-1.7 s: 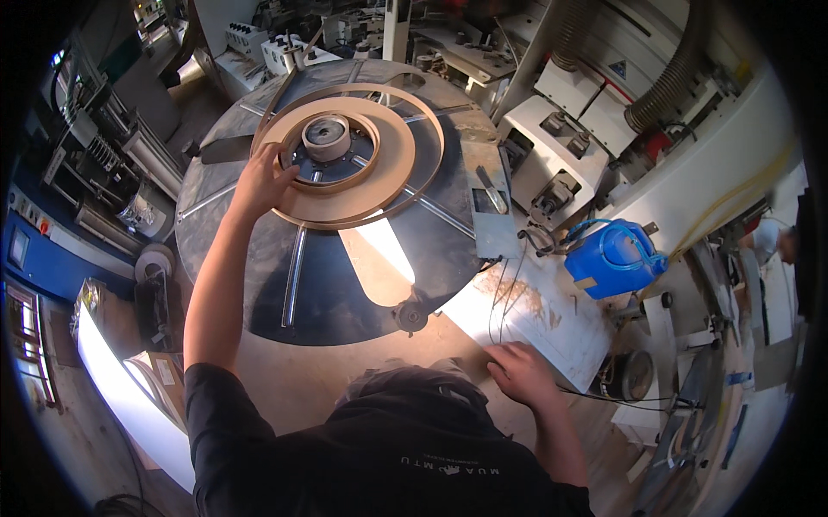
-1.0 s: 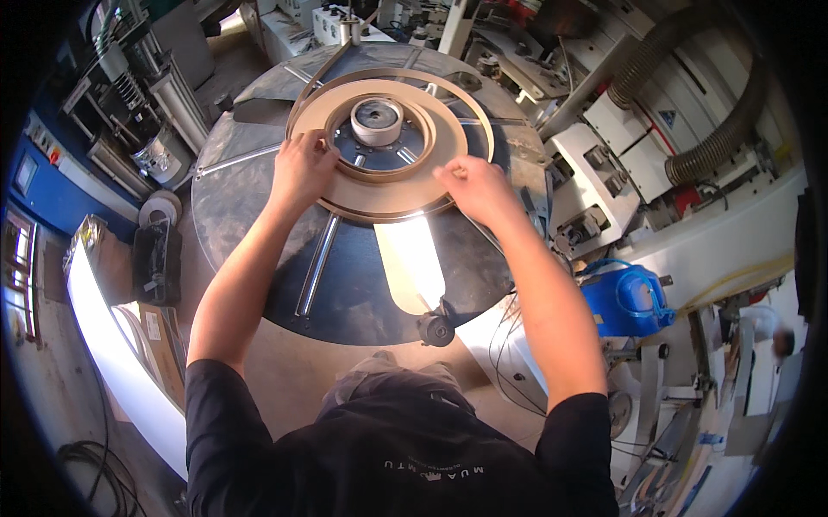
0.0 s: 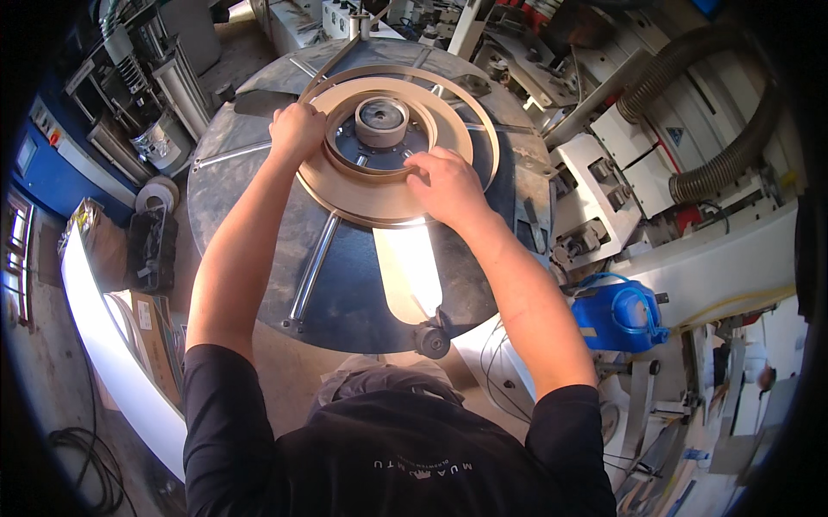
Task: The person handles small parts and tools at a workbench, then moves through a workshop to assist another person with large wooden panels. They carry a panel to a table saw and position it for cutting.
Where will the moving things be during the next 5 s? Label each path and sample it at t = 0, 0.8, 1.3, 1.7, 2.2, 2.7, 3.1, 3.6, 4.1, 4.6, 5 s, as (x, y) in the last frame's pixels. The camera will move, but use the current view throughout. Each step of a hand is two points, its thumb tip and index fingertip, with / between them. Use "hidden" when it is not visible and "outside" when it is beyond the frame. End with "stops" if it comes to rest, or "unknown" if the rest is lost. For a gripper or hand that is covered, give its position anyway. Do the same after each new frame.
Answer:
tan edge banding roll: (383, 146) (382, 147) (378, 147) (372, 145) (379, 148) (382, 149) (380, 149) (383, 151) (422, 169) stops
left hand: (319, 116)/(315, 118) (328, 126)/(323, 128) (330, 126)/(331, 117) (310, 125)/(314, 106) (314, 135)/(318, 110) (341, 125)/(345, 104) (347, 129)/(341, 116) (336, 128)/(333, 105) (373, 155)/(371, 141) (377, 182)/(383, 161) (356, 255)/(360, 233)
right hand: (412, 177)/(410, 167) (410, 177)/(419, 170) (416, 159)/(430, 161) (413, 156)/(437, 133) (413, 156)/(430, 130) (442, 145)/(446, 126) (423, 114)/(425, 100) (393, 148)/(395, 141) (454, 380)/(467, 366) (468, 485)/(480, 472) outside/(496, 510)

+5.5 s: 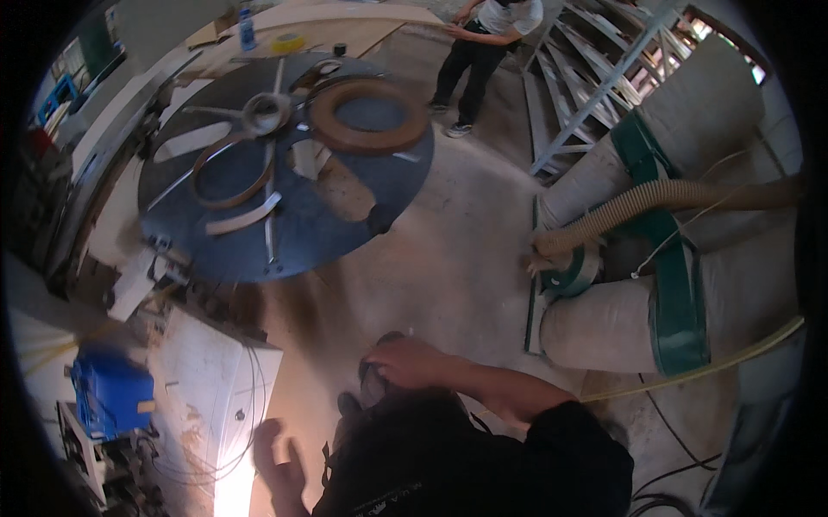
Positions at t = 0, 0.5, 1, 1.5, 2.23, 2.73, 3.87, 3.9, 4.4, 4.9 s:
left hand: (280, 446)/(268, 433) (433, 284)/(429, 273) (497, 197)/(490, 193) (501, 130)/(494, 127) (518, 95)/(512, 94) (506, 74)/(500, 73) (381, 77)/(381, 90) (386, 79)/(387, 93) (433, 76)/(433, 79) (391, 43)/(392, 46)
right hand: (384, 371)/(374, 361) (480, 278)/(473, 273) (518, 234)/(513, 232) (518, 153)/(513, 153) (529, 106)/(525, 106) (521, 92)/(516, 93) (464, 63)/(459, 65) (462, 62)/(457, 65) (441, 36)/(439, 38) (428, 24)/(426, 26)

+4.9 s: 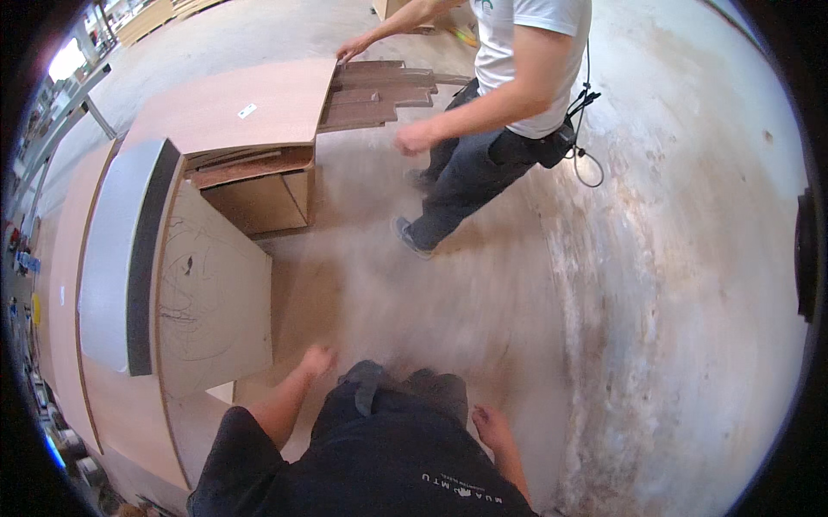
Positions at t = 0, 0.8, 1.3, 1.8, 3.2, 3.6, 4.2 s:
left hand: (334, 354)/(333, 357) (443, 261)/(441, 268) (459, 234)/(460, 243) (516, 210)/(515, 219) (378, 90)/(381, 96) (332, 90)/(338, 90) (287, 109)/(292, 108)
right hand: (472, 417)/(474, 407) (574, 256)/(570, 250) (562, 191)/(556, 190) (530, 124)/(524, 126) unknown

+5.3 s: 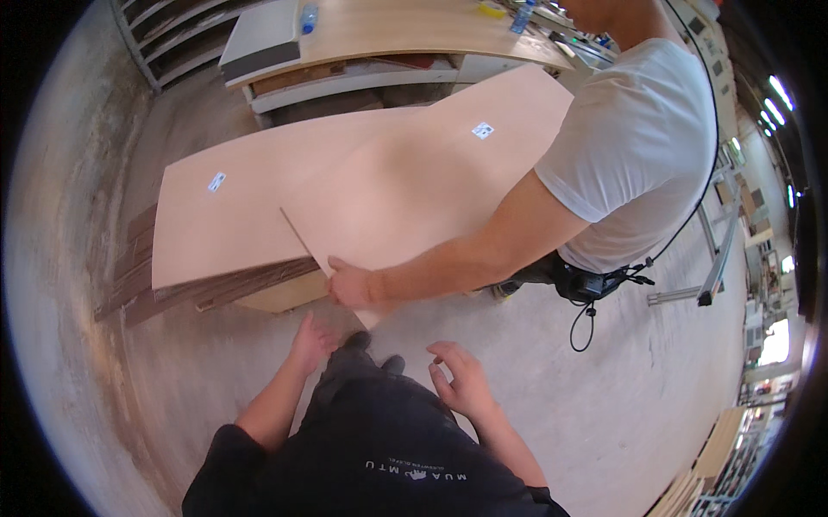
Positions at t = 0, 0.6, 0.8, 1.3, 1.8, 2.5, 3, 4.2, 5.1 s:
light wooden panel with label: (427, 181) (335, 194) (338, 201) (338, 201) (338, 201) (338, 201) (338, 201) (342, 195) (362, 198)
left hand: (310, 312)/(329, 322) (245, 312)/(260, 313) (225, 317)/(228, 321) (167, 277)/(163, 291) (167, 285)/(158, 303) (164, 292)/(159, 291) (166, 282)/(156, 295) (199, 247)/(186, 246) (243, 205)/(225, 199)
right hand: (434, 370)/(431, 350) (430, 381)/(426, 369) (410, 378)/(407, 366) (354, 363)/(357, 349) (343, 351)/(346, 336) (337, 338)/(340, 325) (334, 346)/(337, 334) (339, 345)/(343, 333) (392, 312)/(393, 305)

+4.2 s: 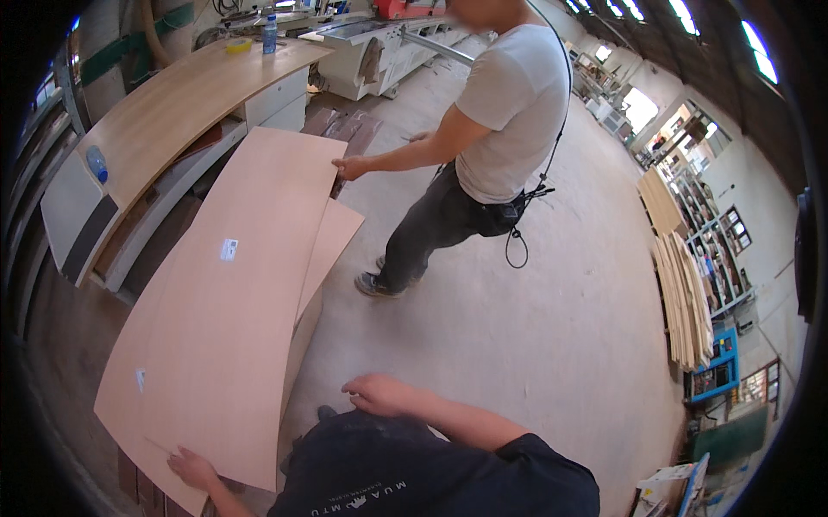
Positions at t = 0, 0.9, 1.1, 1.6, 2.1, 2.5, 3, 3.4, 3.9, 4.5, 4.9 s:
light wooden panel with label: (233, 297) (249, 284) (253, 280) (254, 280) (254, 280) (255, 281) (255, 278) (255, 280) (255, 279) (258, 270) (256, 271)
left hand: (178, 446)/(168, 456) (172, 378)/(155, 387) stops
right hand: (354, 400)/(345, 391) (357, 343)/(351, 338) (354, 337)/(349, 332) (351, 330)/(344, 322) (361, 257)/(355, 248) (389, 187)/(396, 186) (356, 260)/(358, 254) (355, 265)/(355, 257) (352, 272)/(350, 263) (324, 281)/(326, 290) (323, 282)/(325, 293)

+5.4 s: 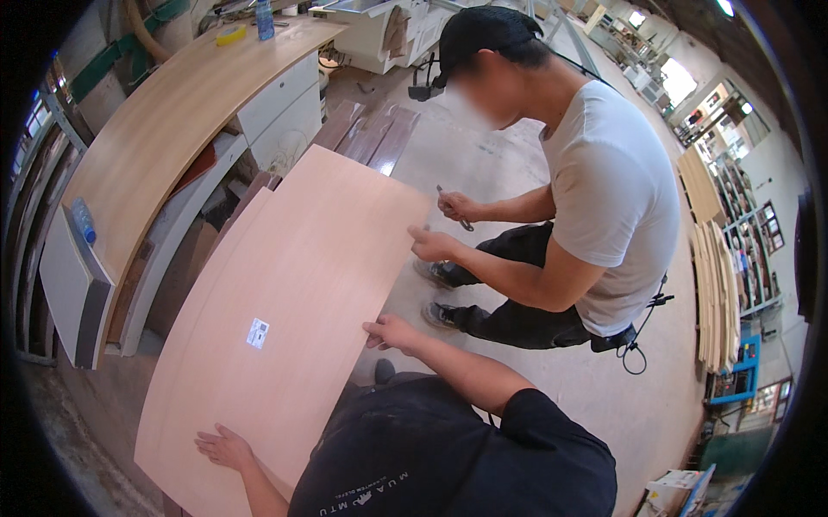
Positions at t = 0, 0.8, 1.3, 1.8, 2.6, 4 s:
light wooden panel with label: (285, 321) (307, 332) (327, 337) (320, 362) (270, 271) (282, 314)
left hand: (216, 426)/(196, 434) (209, 425)/(190, 424) (201, 418)/(184, 411) (215, 478)/(193, 447) (312, 468)/(288, 442) (242, 375)/(222, 365)
right hand: (362, 324)/(366, 333) (393, 338)/(388, 346) (430, 350)/(420, 350) (456, 371)/(437, 362) (458, 416)/(448, 409) (421, 449)/(418, 435)

